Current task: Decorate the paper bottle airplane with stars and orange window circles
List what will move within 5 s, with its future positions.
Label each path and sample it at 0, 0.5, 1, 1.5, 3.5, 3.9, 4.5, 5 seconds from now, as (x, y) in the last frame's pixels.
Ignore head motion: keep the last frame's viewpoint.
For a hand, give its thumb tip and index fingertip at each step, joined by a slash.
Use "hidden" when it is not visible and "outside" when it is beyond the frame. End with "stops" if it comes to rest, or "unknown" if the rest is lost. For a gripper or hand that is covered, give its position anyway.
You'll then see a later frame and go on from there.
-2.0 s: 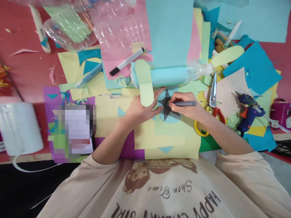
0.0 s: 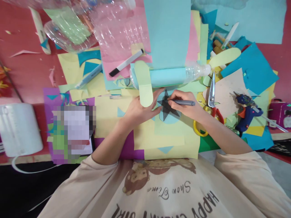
gray marker pen: (181, 102) (181, 102) (210, 92) (205, 70) (207, 92) (206, 89) (196, 96) (197, 97)
paper and plastic bottle airplane: (167, 78) (167, 78) (166, 71) (166, 62) (169, 56) (172, 68) (172, 72) (172, 76)
left hand: (159, 106)/(161, 89) (159, 106)/(162, 89) (153, 97)/(157, 85) (143, 85)/(142, 68) (125, 77)/(109, 52) (127, 79)/(105, 47) (163, 104)/(164, 97) (161, 104)/(161, 89)
right hand: (168, 103)/(173, 105) (167, 103)/(172, 105) (202, 89)/(198, 75) (191, 79)/(198, 54) (211, 96)/(192, 74) (212, 83)/(185, 75) (189, 94)/(175, 90) (188, 96)/(175, 92)

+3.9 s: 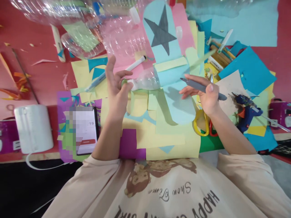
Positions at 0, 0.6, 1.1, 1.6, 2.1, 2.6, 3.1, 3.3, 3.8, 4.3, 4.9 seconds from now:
gray marker pen: (203, 88) (194, 96) (195, 97) (195, 96) (179, 103) (177, 104) (183, 102) (187, 100) (193, 99) (193, 99) (206, 101)
paper and plastic bottle airplane: (170, 71) (171, 74) (171, 78) stops
left hand: (131, 81)/(113, 55) (164, 104)/(165, 98) (162, 105)/(162, 91) (163, 108)/(163, 91) (163, 108)/(163, 92) (163, 108)/(163, 92) stops
right hand: (207, 83)/(183, 77) (188, 94)/(175, 91) (187, 96)/(175, 92) (185, 95)/(176, 93) (170, 104)/(170, 103) (169, 106)/(169, 105) (174, 104)/(176, 104) (178, 101)/(181, 103) (184, 99)/(189, 102) (186, 98)/(190, 101) (194, 95)/(192, 103)

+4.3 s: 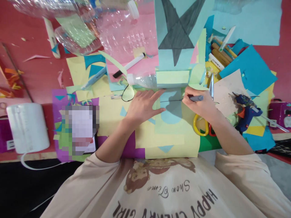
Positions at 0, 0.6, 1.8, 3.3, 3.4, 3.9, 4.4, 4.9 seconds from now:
gray marker pen: (194, 99) (206, 101) (195, 108) (182, 126) (182, 126) (189, 112) (184, 100) (184, 100)
right hand: (186, 98)/(190, 101) (194, 95)/(192, 103) (185, 105)/(186, 108) (173, 125)/(170, 124) (173, 125)/(170, 125) (178, 113)/(175, 108) (179, 105)/(177, 94) (179, 104)/(176, 95)

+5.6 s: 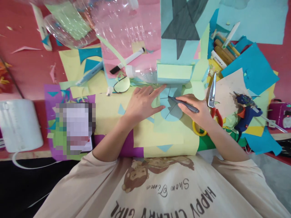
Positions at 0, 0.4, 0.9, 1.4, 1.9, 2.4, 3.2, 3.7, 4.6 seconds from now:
gray marker pen: (185, 104) (185, 108) (184, 112) (183, 119) (188, 100) (186, 98) (187, 100) (190, 106) (195, 114)
right hand: (179, 106)/(175, 101) (179, 108)/(175, 108) (179, 110)/(179, 116) (177, 116)/(177, 121) (185, 103)/(180, 98) (182, 101)/(178, 93) (183, 102)/(178, 97) (185, 106)/(182, 107) (190, 110)/(189, 118)

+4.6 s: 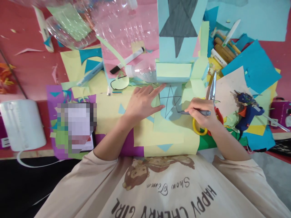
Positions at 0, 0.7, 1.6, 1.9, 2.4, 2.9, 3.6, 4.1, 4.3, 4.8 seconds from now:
gray marker pen: (195, 113) (201, 112) (185, 98) (180, 97) (178, 100) (179, 102) (186, 104) (190, 104) stops
right hand: (189, 109)/(188, 117) (194, 108)/(193, 116) (190, 89)/(176, 95) (173, 95)/(171, 98) (170, 100)/(168, 100) (170, 103)/(170, 104) (178, 107)/(179, 109) (182, 105)/(186, 109) (182, 106)/(189, 109) (183, 106)/(193, 108)

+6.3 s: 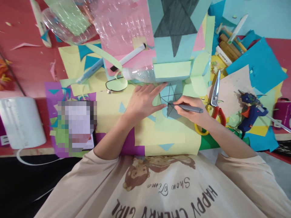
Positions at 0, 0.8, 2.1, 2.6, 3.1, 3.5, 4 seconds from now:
gray marker pen: (186, 107) (186, 110) (187, 112) (186, 115) (185, 117) (186, 112) (186, 114)
right hand: (174, 108)/(175, 109) (175, 109)/(176, 111) (175, 112)/(176, 112) (174, 116)/(176, 116) (176, 118)/(177, 119) (175, 112)/(177, 112) (175, 115)/(177, 116)

